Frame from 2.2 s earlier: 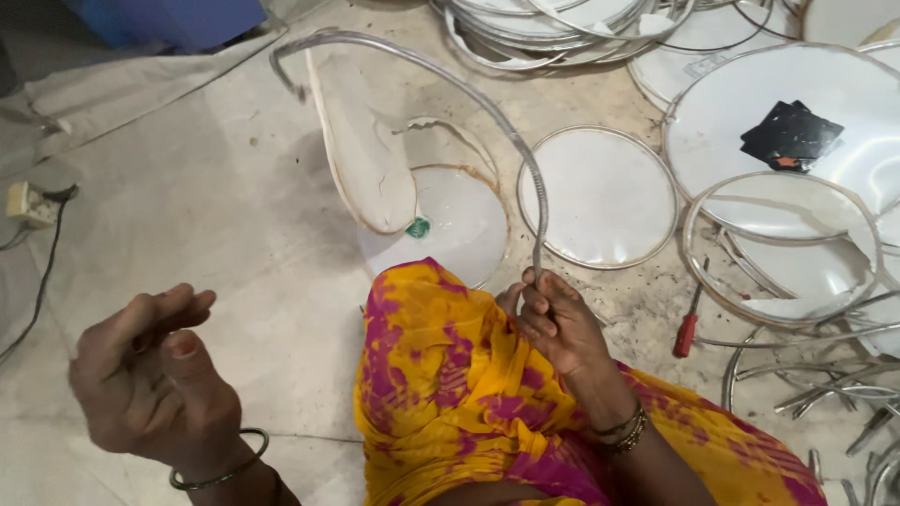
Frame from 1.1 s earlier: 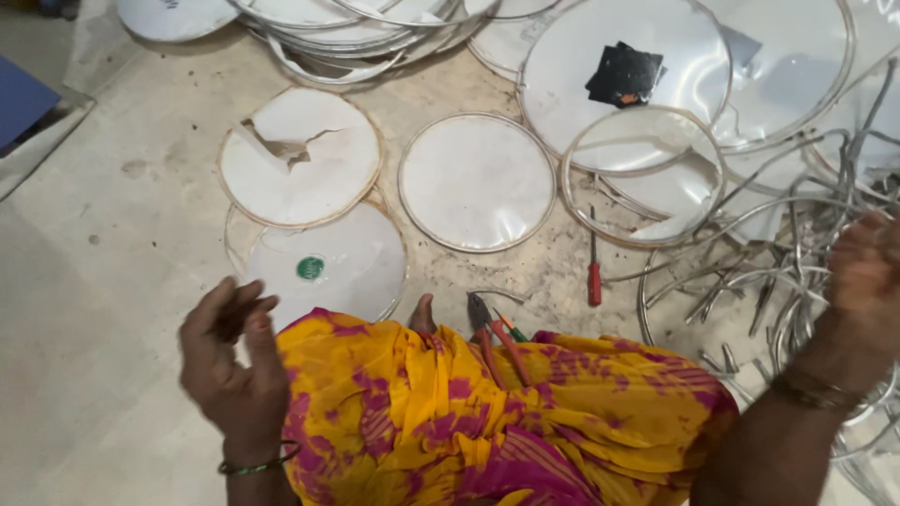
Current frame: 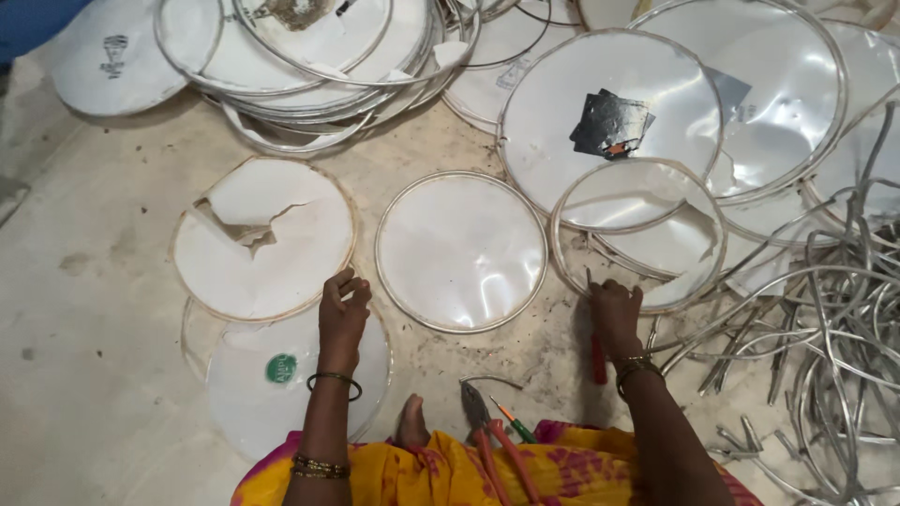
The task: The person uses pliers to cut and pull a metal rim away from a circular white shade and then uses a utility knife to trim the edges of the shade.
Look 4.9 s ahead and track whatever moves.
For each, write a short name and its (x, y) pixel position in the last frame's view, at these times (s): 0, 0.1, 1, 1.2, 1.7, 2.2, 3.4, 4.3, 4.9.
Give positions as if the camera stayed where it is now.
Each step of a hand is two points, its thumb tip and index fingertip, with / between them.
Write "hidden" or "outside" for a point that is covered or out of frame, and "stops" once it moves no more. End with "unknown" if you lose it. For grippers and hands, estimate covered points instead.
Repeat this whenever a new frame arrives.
round white shade with metal rim: (461, 252) (461, 252) (463, 249) (462, 246) (458, 202) (469, 213) (492, 217) (365, 195) (334, 233)
ring with torn transparent film: (638, 235) (644, 226) (653, 206) stops
left hand: (365, 284)/(351, 273) (369, 280)/(353, 269) (361, 269)/(348, 259) (359, 268)/(347, 256) (355, 263)/(345, 251) (361, 263)/(346, 255) (344, 288)/(374, 269) (244, 309)/(278, 296) (228, 344)/(260, 319)
right hand: (596, 296)/(591, 286) (598, 286)/(589, 280) (533, 272)/(550, 277) (536, 265)/(546, 273) (538, 222)/(539, 206) (597, 223)/(595, 215) (630, 287)/(616, 269) (478, 449)/(494, 442) (539, 386)/(540, 380)

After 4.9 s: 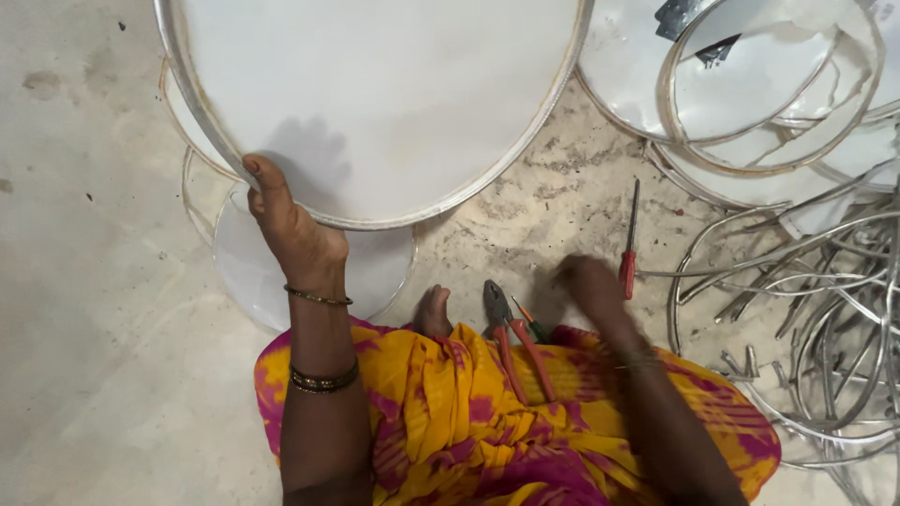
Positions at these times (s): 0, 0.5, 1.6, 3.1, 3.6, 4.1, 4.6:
round white shade with metal rim: (373, 56) (368, 41) (397, 7) (373, 56) (415, 79) (420, 82) (368, 44)
red-handled pliers: (510, 335) (510, 335) (518, 290) (511, 278) stops
left hand: (251, 163)/(285, 146) (244, 163)/(275, 135) (244, 167)/(278, 132) (276, 152)/(307, 132) (303, 154)/(331, 140) (305, 153)/(333, 140) (273, 159)/(302, 147)
right hand: (560, 278)/(561, 273) (568, 298)/(553, 278) (514, 297)/(503, 298) (528, 300)/(499, 284) (530, 302)/(513, 302) (534, 301)/(518, 303) (535, 295)/(515, 297)

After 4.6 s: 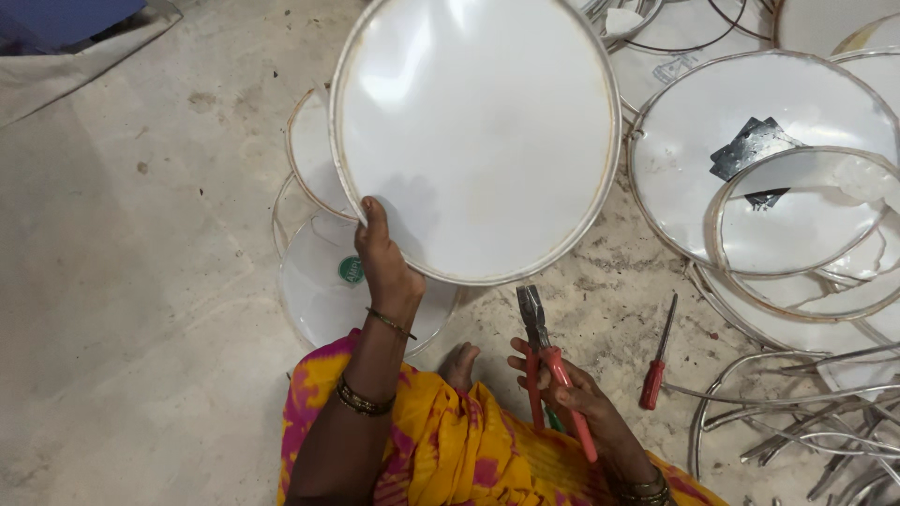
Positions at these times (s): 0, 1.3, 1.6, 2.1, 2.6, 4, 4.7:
round white shade with metal rim: (475, 134) (556, 128) (559, 128) (530, 130) (555, 123) (629, 309) (632, 364)
red-handled pliers: (544, 358) (541, 350) (542, 350) (540, 345) (558, 348) (566, 357) (575, 362)
left hand: (367, 202)/(391, 197) (421, 225)/(431, 256) (422, 225)/(430, 257) (407, 215)/(419, 249) (336, 208)/(426, 184) outside/(494, 425) outside
right hand: (560, 387)/(538, 383) (553, 366)/(530, 365) (548, 365)/(530, 364) (532, 364)/(520, 355) (539, 380)/(540, 369) (556, 380)/(556, 369) (563, 381)/(567, 369)

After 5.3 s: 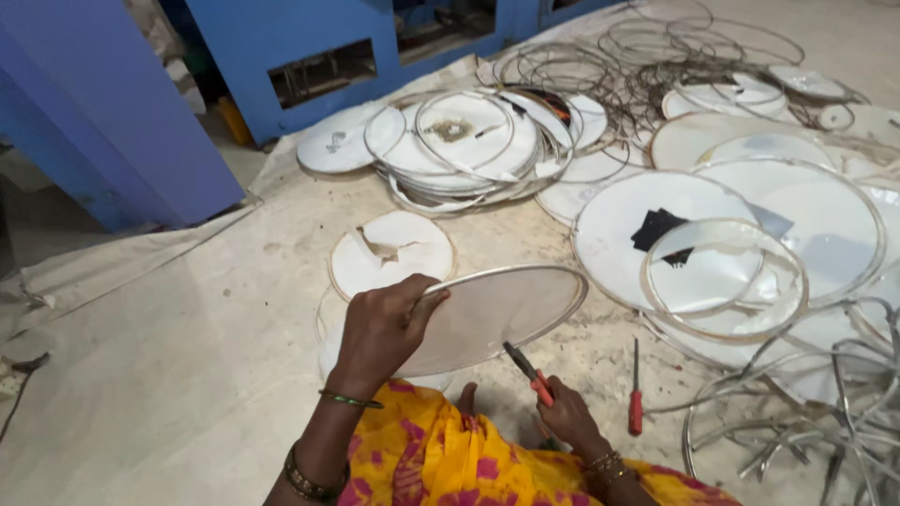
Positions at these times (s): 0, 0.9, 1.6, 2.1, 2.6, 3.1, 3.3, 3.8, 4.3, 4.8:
round white shade with metal rim: (485, 320) (446, 264) (449, 224) (451, 221) (452, 222) (452, 224) (451, 224) (453, 346) (500, 359) (524, 348)
red-handled pliers: (534, 377) (531, 379) (516, 374) (516, 376) (517, 375) (515, 376) (516, 376) (596, 337) (673, 357) (693, 353)
left hand: (442, 294)/(437, 293) (362, 241)/(351, 244) (413, 347)/(416, 344) (412, 348)/(416, 345) (411, 347)/(417, 345) (412, 346)/(417, 345) (413, 345)/(418, 344) (299, 339)/(358, 314) (361, 346)/(376, 320) (371, 345)/(385, 318)
right hand: (538, 396)/(539, 389) (532, 411)/(541, 410) (516, 410)/(523, 414) (514, 411)/(522, 416) (515, 411)/(522, 416) (514, 410)/(520, 417) (514, 409)/(519, 416) (591, 351)/(607, 346) (662, 343)/(682, 347) (660, 333)/(681, 338)

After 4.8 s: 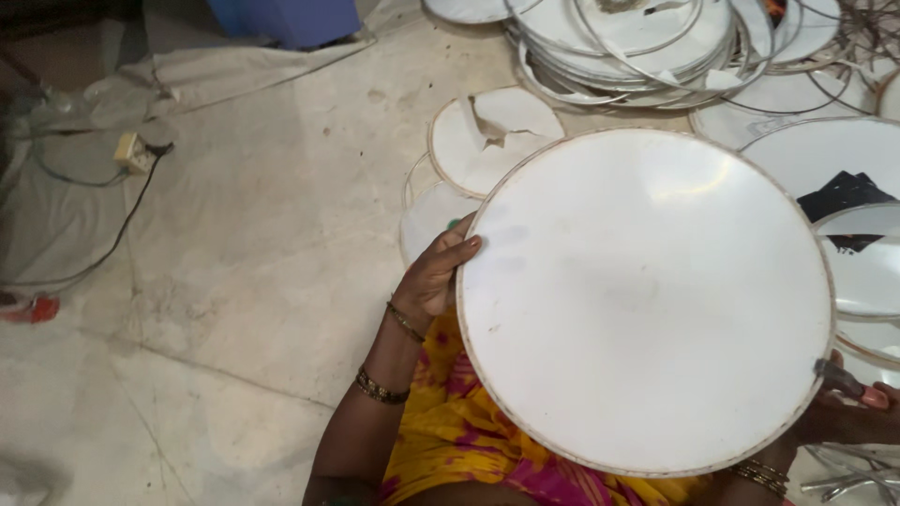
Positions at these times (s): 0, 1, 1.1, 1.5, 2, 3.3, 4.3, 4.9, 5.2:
round white shade with metal rim: (645, 302) (634, 297) (634, 299) (603, 297) (589, 294) (619, 176) (710, 379) (592, 139) (560, 194)
red-handled pliers: (858, 388) (844, 374) (846, 379) (814, 372) (798, 371) (625, 333) hidden (615, 339) (610, 363)
left hand: (482, 240)/(501, 213) (482, 238)/(492, 214) (484, 240)/(497, 217) (468, 233)/(482, 210) (462, 225)/(478, 206) (532, 132)/(529, 135) (679, 416)/(724, 409) (495, 44)/(486, 75) (479, 113)/(465, 131)
right hand: (822, 346)/(851, 365) (822, 346)/(856, 371) (817, 346)/(851, 372) (808, 349)/(843, 377) (791, 349)/(838, 372) (610, 352)/(616, 365) (617, 341)/(615, 355) (596, 373)/(607, 373) (595, 394)/(604, 385)

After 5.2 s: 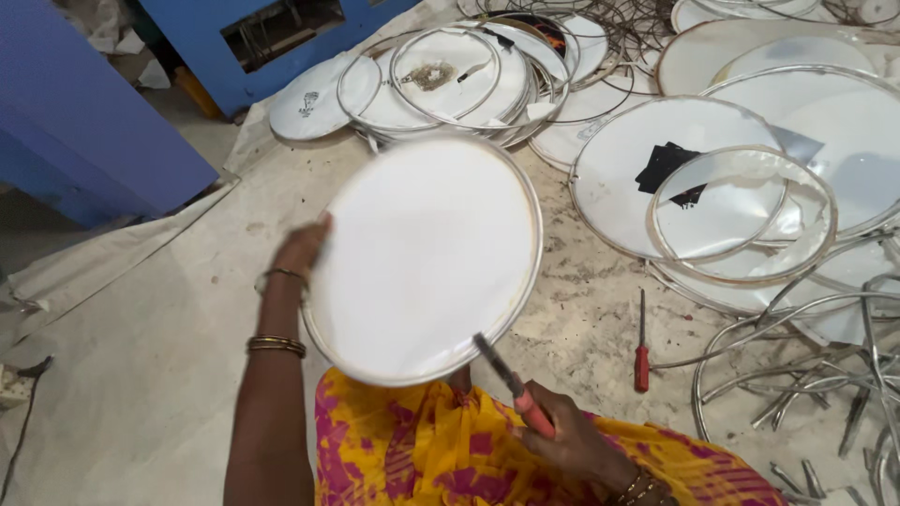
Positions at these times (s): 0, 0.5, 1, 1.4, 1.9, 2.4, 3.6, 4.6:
round white shade with metal rim: (422, 260) (530, 301) (424, 235) (460, 233) (634, 364) (480, 225) (489, 294) (635, 380)
red-handled pliers: (517, 391) (542, 390) (552, 343) (547, 346) (540, 338) (534, 329) (547, 422) hidden
left hand: (333, 219)/(332, 236) (457, 299)/(474, 296) (297, 207)/(317, 213) (368, 237)/(374, 251) (610, 440)/(624, 418) (398, 226)/(399, 236) (423, 271)/(440, 283) (651, 460)/(675, 437)
right hand: (515, 427)/(522, 413) (519, 410)/(522, 393) (544, 368)/(544, 376) (542, 376)/(548, 386) (545, 358)/(548, 362) (532, 355)/(540, 366) (541, 427)/(538, 404) (559, 375)/(563, 397)

